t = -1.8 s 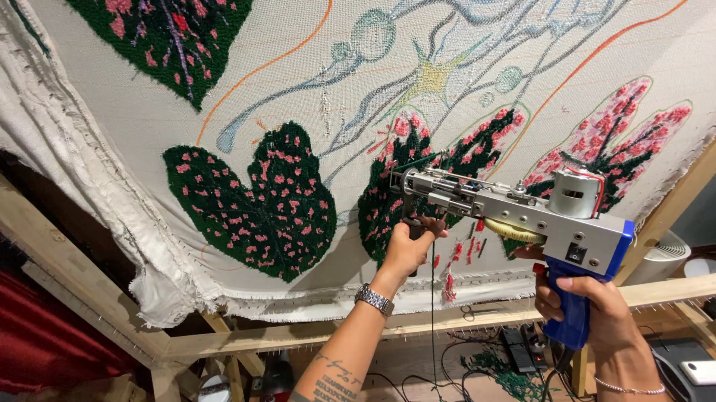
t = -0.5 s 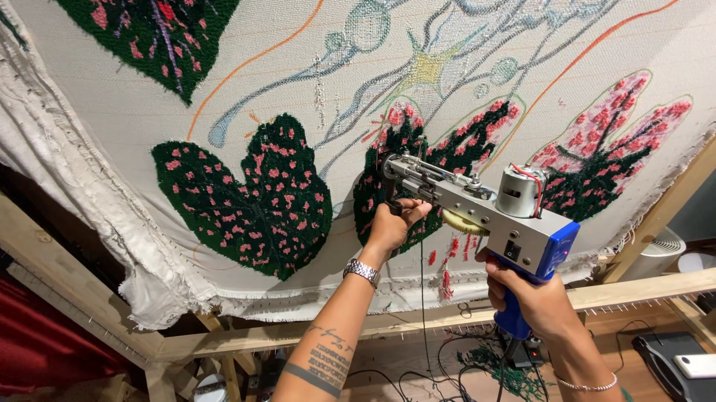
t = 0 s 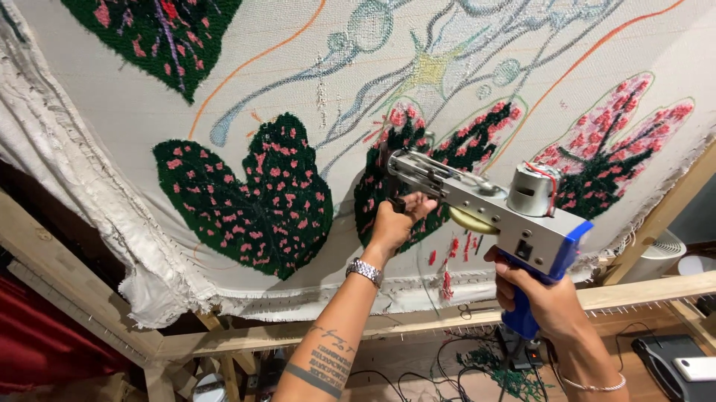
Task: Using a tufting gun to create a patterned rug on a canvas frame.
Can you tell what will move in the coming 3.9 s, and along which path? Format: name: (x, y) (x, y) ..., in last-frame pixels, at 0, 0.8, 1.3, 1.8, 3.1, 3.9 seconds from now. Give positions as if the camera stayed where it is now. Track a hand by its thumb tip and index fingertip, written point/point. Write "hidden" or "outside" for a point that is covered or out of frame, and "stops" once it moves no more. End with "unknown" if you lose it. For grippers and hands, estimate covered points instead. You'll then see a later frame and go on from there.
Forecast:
silver and blue tufting gun: (500, 218) (556, 221) (552, 219) (552, 220) (511, 211) (483, 218)
left hand: (431, 205)/(430, 200) (461, 212)/(466, 217) (455, 225)/(457, 215) (455, 220)/(463, 222) (443, 218)/(440, 226) (420, 209)/(415, 213)
right hand: (500, 268)/(491, 264) (581, 282)/(549, 258) (574, 281)/(546, 265) (576, 282)/(545, 263) (520, 269)/(500, 254) (486, 273)/(476, 264)

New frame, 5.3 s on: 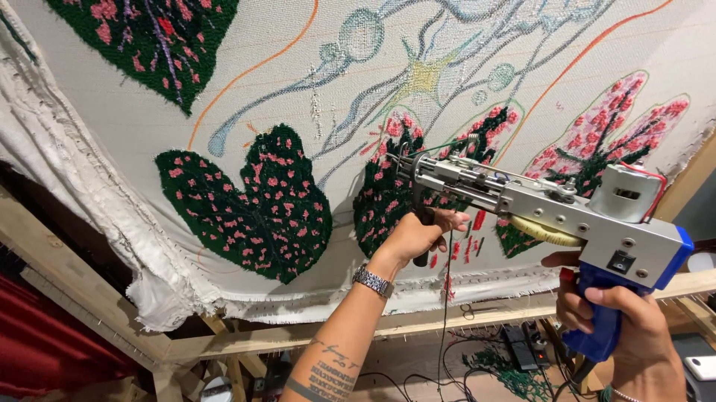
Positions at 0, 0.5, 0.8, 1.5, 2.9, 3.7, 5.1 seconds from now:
silver and blue tufting gun: (559, 218) (582, 218) (583, 220) (554, 227) (529, 222) (509, 218) (489, 216)
left hand: (456, 216)/(463, 218) (373, 175)/(368, 172) (370, 178)/(362, 170) (413, 214)/(404, 206) (439, 246)/(434, 253) (441, 224)/(432, 232) (412, 201)/(410, 202)
right hand: (599, 293)/(565, 269) (614, 299)/(561, 267) (613, 299)/(562, 266) (593, 299)/(549, 279) (561, 290)/(525, 270) (530, 282)/(504, 263) (495, 280)/(479, 264)

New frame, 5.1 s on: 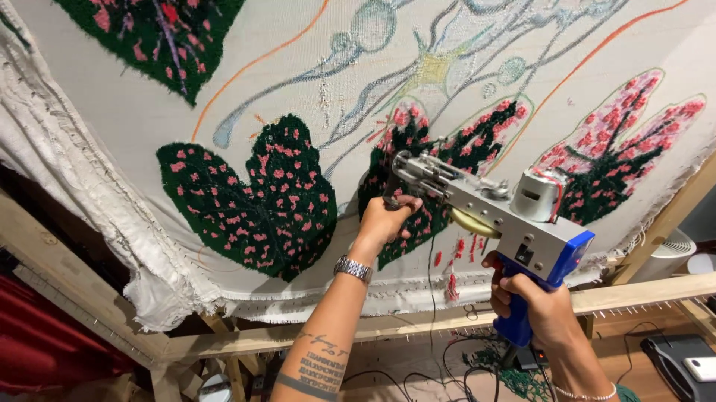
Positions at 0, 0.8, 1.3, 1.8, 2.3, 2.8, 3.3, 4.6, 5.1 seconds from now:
silver and blue tufting gun: (498, 217) (571, 230) (571, 225) (568, 223) (558, 215) (539, 205) (526, 198) (492, 195) (499, 192)
left hand: (418, 200)/(415, 201) (459, 228)/(472, 228) (461, 229)/(471, 221) (460, 229)/(470, 221) (454, 223)/(465, 221) (443, 226)/(443, 230) (448, 218)/(439, 222) (415, 196)/(409, 201) (419, 191)/(410, 193)
right hand: (505, 282)/(488, 265) (608, 308)/(565, 277) (583, 285)/(554, 271) (585, 287)/(554, 268) (582, 282)/(555, 263) (561, 273)/(534, 254) (550, 266)/(526, 248) (501, 262)/(480, 254) (503, 258)/(482, 244)

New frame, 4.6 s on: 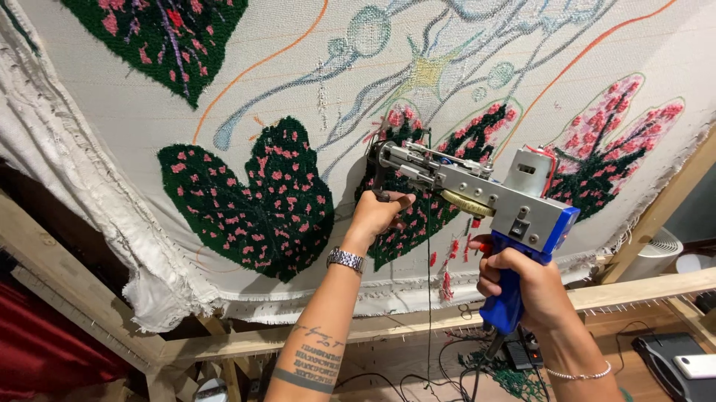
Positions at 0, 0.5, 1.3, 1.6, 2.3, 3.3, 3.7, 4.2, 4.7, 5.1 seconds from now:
silver and blue tufting gun: (487, 195) (493, 192) (566, 209) (576, 214) (564, 218) (565, 218) (561, 213) (544, 214) (564, 217) (567, 222)
left hand: (413, 198)/(407, 202) (416, 192)/(407, 194) (450, 214)/(464, 200) (437, 198)/(438, 195) (370, 154)/(366, 156) (391, 189)/(399, 186) (393, 198)/(423, 190) (446, 221)/(453, 219) (364, 172)/(368, 156) (365, 167)/(373, 163)
right hand: (495, 260)/(476, 252) (497, 255)/(477, 242) (586, 287)/(548, 260) (599, 291)/(569, 276) (593, 297)/(555, 270) (603, 291)/(557, 274) (597, 287)/(543, 262) (581, 281)/(529, 263) (607, 286)/(558, 256) (612, 293)/(562, 247)

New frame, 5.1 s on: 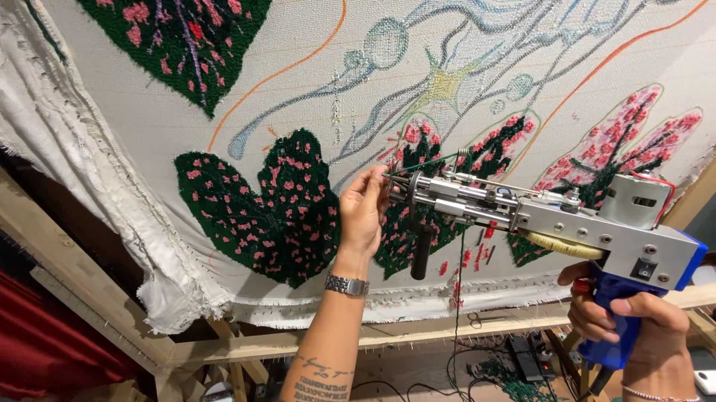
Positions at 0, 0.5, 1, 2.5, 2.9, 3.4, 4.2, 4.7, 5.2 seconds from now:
silver and blue tufting gun: (580, 231) (571, 221) (568, 221) (541, 209) (528, 205) (500, 211) (506, 210) (551, 219) (583, 219)
left hand: (375, 173)/(383, 169) (455, 242)/(459, 216) (453, 230)/(464, 229) (439, 224)/(445, 222) (440, 212)/(437, 217) (426, 197)/(428, 200) (422, 199)/(426, 203) (449, 211)/(456, 201) (463, 227)/(474, 223)
right hand: (626, 304)/(575, 257) (616, 294)/(555, 271) (609, 287)/(554, 268) (583, 277)/(551, 264) (567, 273)/(538, 255) (514, 268)/(514, 266) (522, 280)/(502, 263) (588, 295)/(546, 264) (629, 301)/(573, 271)

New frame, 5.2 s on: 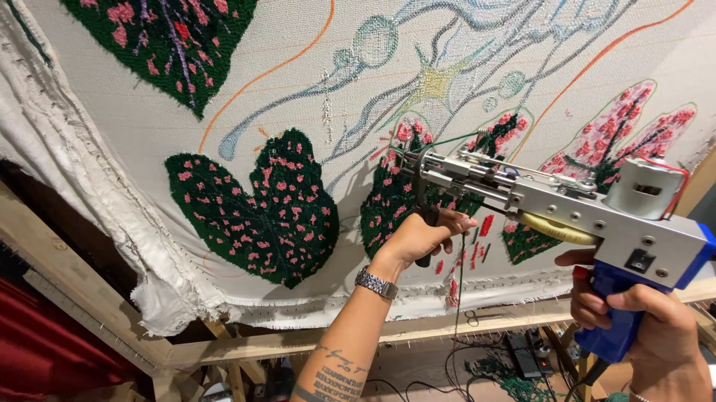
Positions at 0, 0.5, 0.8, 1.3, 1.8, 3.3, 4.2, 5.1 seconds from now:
silver and blue tufting gun: (576, 218) (601, 217) (583, 219) (558, 222) (556, 219) (543, 212) (525, 202) (492, 200)
left hand: (457, 226)/(468, 223) (383, 166)/(372, 155) (353, 167)/(352, 165) (443, 240)/(452, 215) (455, 223)/(457, 222) (449, 235)/(450, 236) (448, 224)/(445, 223) (426, 210)/(426, 209)
right hand: (622, 300)/(567, 269) (642, 306)/(581, 268) (632, 305)/(568, 267) (605, 298)/(545, 273) (606, 294)/(547, 270) (588, 282)/(542, 260) (569, 271)/(545, 258) (514, 270)/(484, 250)

